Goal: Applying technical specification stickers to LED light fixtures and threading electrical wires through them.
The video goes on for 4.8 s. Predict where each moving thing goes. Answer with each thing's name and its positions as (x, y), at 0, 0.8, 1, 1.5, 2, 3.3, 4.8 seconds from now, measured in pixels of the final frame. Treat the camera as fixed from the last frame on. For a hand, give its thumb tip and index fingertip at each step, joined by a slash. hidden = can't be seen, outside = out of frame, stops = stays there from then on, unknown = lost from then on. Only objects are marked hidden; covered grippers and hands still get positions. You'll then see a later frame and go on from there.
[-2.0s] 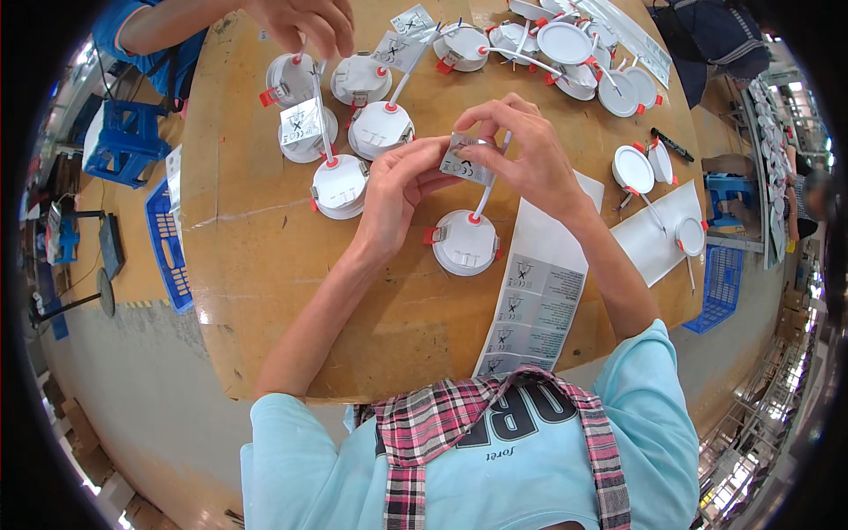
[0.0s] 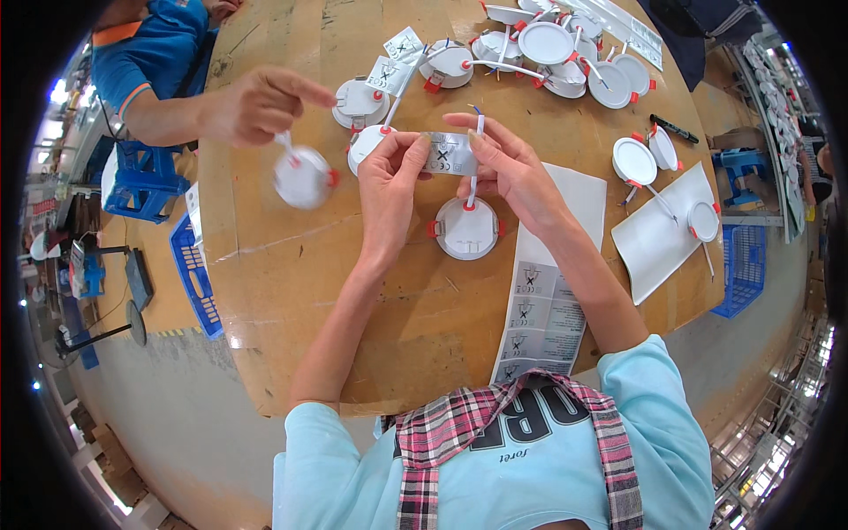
white round LED downlight with red clips and wire: (466, 228) (469, 232) (468, 235) (468, 236) (469, 233) (459, 235) (316, 230)
silver specification sticker: (450, 154) (455, 152) (453, 154) (453, 157) (457, 159) (454, 156) (298, 155)
left hand: (422, 139)/(431, 143) (440, 147)/(436, 134) (436, 146)/(439, 137) (426, 144)/(437, 144) (431, 146)/(440, 146) (434, 144)/(439, 135) (343, 249)/(305, 209)
right hand: (475, 133)/(448, 128) (477, 144)/(463, 130) (472, 145)/(463, 145) (476, 144)/(470, 154) (483, 141)/(472, 151) (468, 157)/(462, 164) (465, 143)/(457, 141)

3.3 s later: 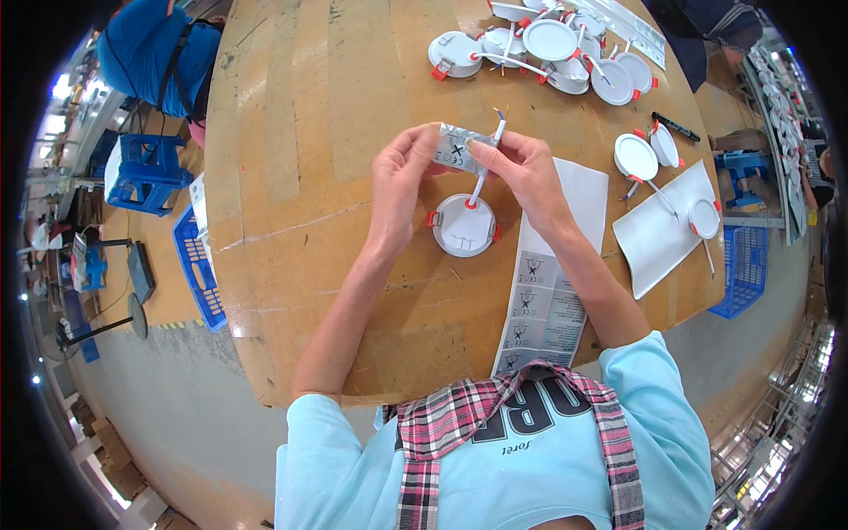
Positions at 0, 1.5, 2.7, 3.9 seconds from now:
white round LED downlight with red clips and wire: (464, 225) (323, 218) (307, 214) (307, 214)
silver specification sticker: (460, 148) (306, 144) (298, 140) (298, 140)
white round LED downlight with red clips and wire: (454, 54) (454, 54) (425, 158) (398, 176)
long backing sheet of silver stickers: (549, 272) (549, 272) (549, 270) (509, 259)
left hand: (441, 135)/(446, 127) (349, 237)/(313, 196) (458, 168)/(402, 136) (475, 243)/(478, 206)
right hand: (474, 148)/(468, 155) (471, 134)/(464, 133) (505, 201)/(505, 196) (525, 213)/(529, 197)

